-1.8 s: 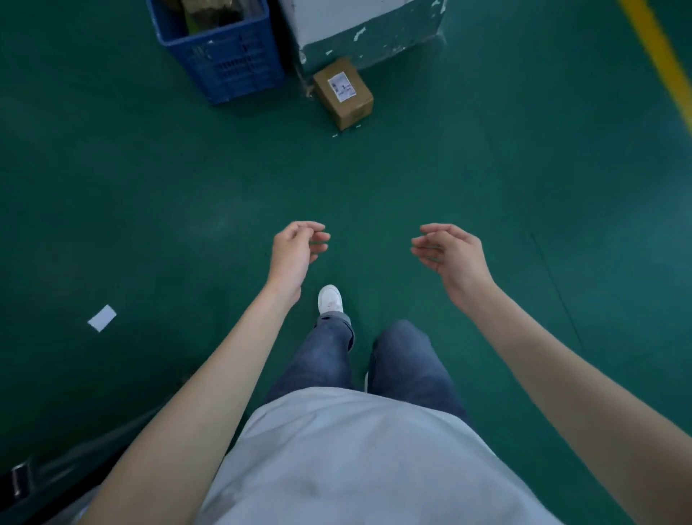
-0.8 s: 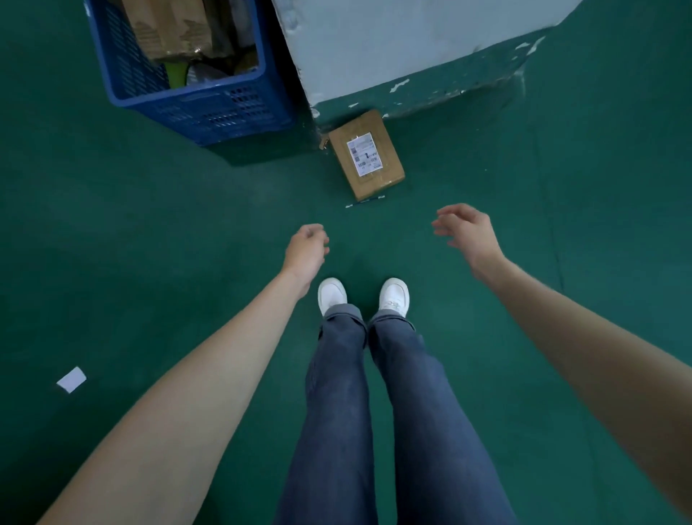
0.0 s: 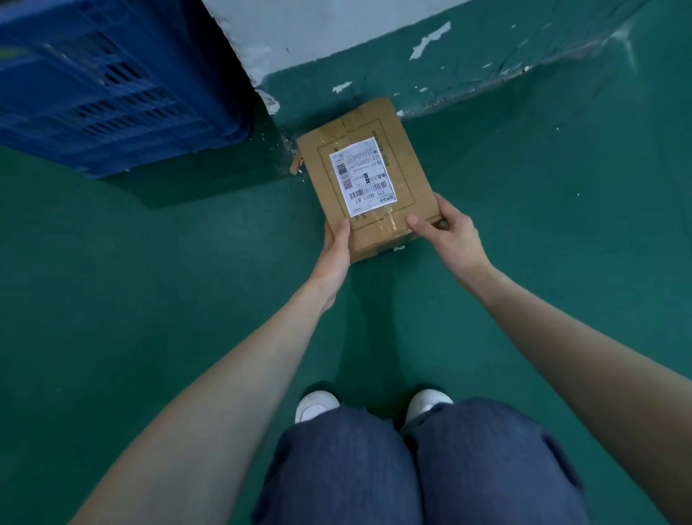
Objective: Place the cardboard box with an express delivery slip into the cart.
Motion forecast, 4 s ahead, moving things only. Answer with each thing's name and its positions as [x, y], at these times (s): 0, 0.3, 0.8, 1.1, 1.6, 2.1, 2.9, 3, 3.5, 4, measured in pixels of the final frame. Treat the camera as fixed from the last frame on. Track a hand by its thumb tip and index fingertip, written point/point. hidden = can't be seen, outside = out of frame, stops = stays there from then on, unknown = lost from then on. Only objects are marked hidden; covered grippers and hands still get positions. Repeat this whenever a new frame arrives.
cardboard box with white delivery slip: [368, 179] [383, 150] hidden hidden hidden hidden hidden hidden hidden hidden
left hand: [344, 216]/[336, 213] [319, 218]/[301, 205] unknown
right hand: [408, 222]/[418, 196] [458, 253]/[465, 204] unknown

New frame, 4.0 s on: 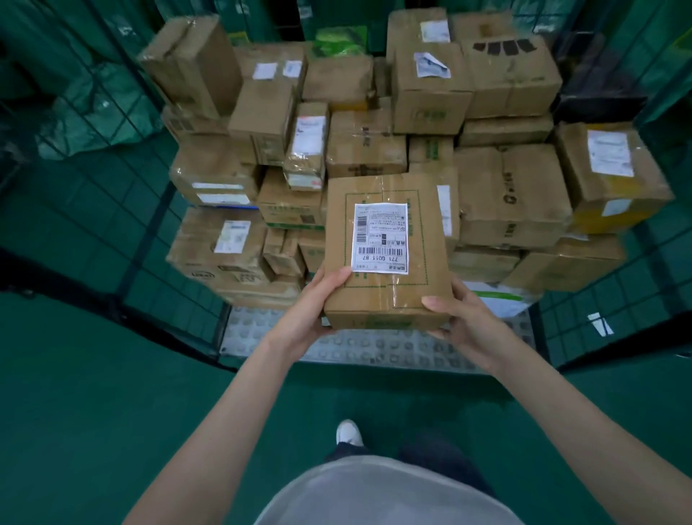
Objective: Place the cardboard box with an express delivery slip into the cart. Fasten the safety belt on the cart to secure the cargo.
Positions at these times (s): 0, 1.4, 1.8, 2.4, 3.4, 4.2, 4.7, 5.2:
cardboard box with white delivery slip: [386, 249] [358, 99] [358, 112] stops
left hand: [350, 269]/[352, 264] [332, 79]/[327, 109] [317, 88]/[324, 93] outside unknown
right hand: [423, 313]/[417, 271] [374, 98]/[378, 112] [397, 106]/[397, 98] outside unknown

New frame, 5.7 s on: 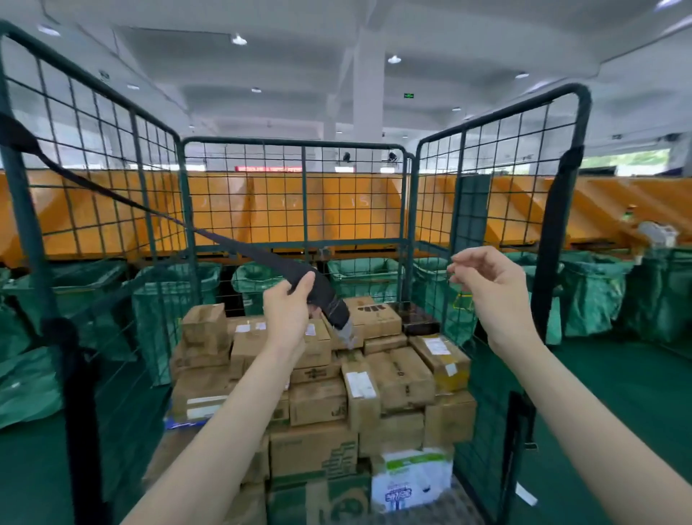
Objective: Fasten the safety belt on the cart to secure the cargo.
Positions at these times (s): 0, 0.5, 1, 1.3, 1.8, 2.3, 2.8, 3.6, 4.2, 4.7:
black strap with metal tongue: [205, 235] [294, 215] [318, 230] [321, 222] [318, 224] [300, 231] [200, 272] [235, 239] [231, 249] [233, 246]
black strap with metal buckle: [551, 244] [551, 244] [581, 247] [582, 244] [568, 241] [526, 223] [446, 212] [434, 205] [438, 210] [441, 212]
left hand: [308, 275]/[314, 286] [369, 232]/[368, 220] [359, 240]/[358, 234] [361, 229]/[356, 221] [359, 230]/[354, 223] [354, 246]/[351, 244] [293, 237]/[289, 236] [337, 232]/[343, 232] [343, 242]/[345, 227] [346, 257]/[352, 249]
right hand: [457, 267]/[453, 262] [513, 240]/[514, 229] [548, 250]/[562, 233] [536, 248]/[569, 236] [536, 249]/[535, 246] [466, 255]/[460, 251] [379, 246]/[375, 241] [376, 233]/[374, 229] stops

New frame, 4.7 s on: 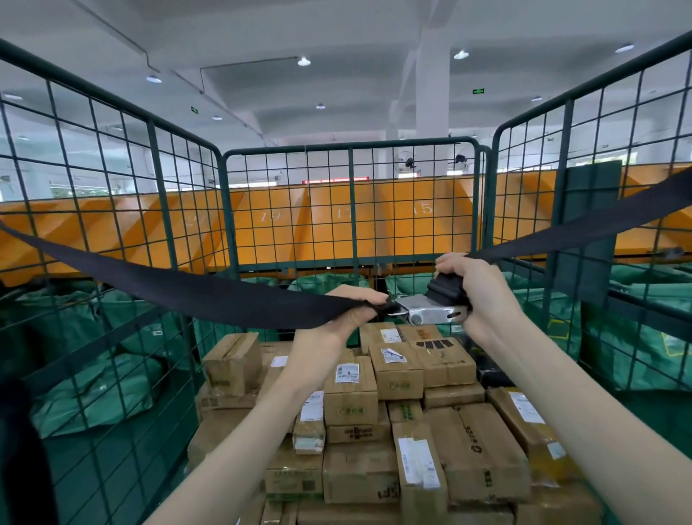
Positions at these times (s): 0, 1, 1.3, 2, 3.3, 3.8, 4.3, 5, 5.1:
black strap with metal tongue: [189, 294] [281, 305] stops
black strap with metal buckle: [578, 232] [628, 245] stops
black strap with metal tongue: [24, 465] [24, 465] [24, 465] outside outside [332, 479] [423, 475] [455, 449] [456, 449]
left hand: [376, 309]/[385, 297] [231, 405]/[249, 400] [89, 417]/[104, 407] [12, 426]/outside [387, 483]/[386, 473] [423, 429]/[411, 433] [413, 424]/[394, 433] [412, 418]/[400, 414] [412, 419]/[401, 413]
right hand: [437, 273]/[433, 263] [332, 396]/[329, 391] [220, 404]/[213, 402] [133, 406]/[123, 403] [608, 504]/[607, 505] outside outside outside outside

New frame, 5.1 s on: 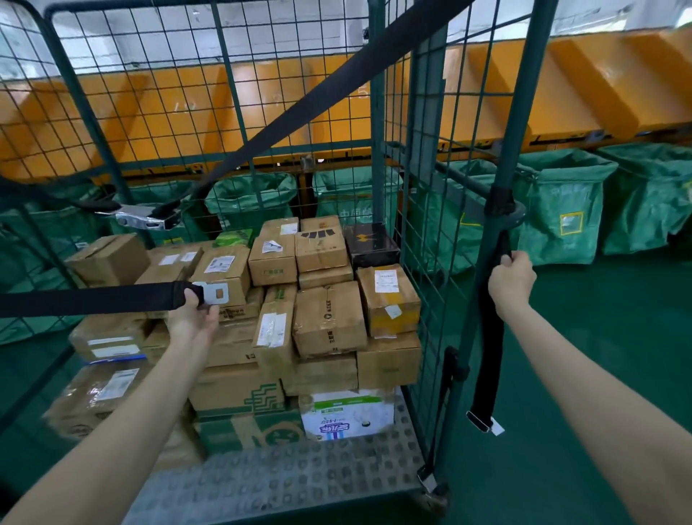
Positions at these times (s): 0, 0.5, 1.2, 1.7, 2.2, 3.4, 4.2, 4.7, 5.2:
black strap with metal tongue: [97, 300] [94, 303] outside outside outside outside [142, 339] stops
black strap with metal buckle: [492, 330] [449, 315] [362, 288] [309, 296] [285, 278] [328, 279] [319, 312] stops
left hand: [193, 291]/[194, 287] [191, 293]/[189, 293] [143, 278]/[145, 280] [45, 284]/[50, 281] [93, 284]/[92, 299] [145, 299]/[151, 313] [86, 427]/[98, 422] outside outside
right hand: [510, 261]/[511, 258] [442, 275]/[450, 283] [291, 313]/[295, 299] [201, 301]/[191, 297] [128, 287]/[177, 255] [191, 289]/[201, 276] [187, 392]/[178, 388] [64, 428]/[50, 428] [63, 443]/[49, 444]

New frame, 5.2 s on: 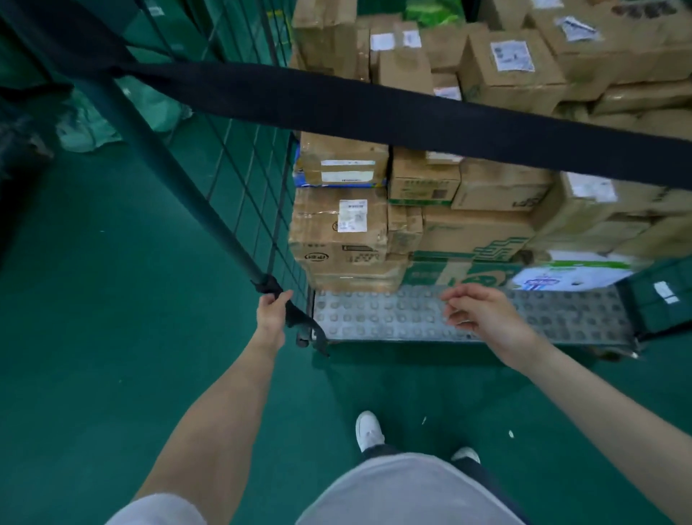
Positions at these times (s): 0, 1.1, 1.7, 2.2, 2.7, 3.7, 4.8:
black strap with metal tongue: [301, 319] [599, 358] [576, 311] [606, 294] [602, 284] [611, 367] [665, 368]
left hand: [292, 294]/[288, 301] [604, 321]/[633, 318] [587, 303]/[595, 294] [596, 295]/[609, 284] [595, 283]/[607, 272] [630, 306]/[622, 304] [645, 284]/[661, 294]
right hand: [453, 302]/[442, 302] outside outside outside outside outside outside

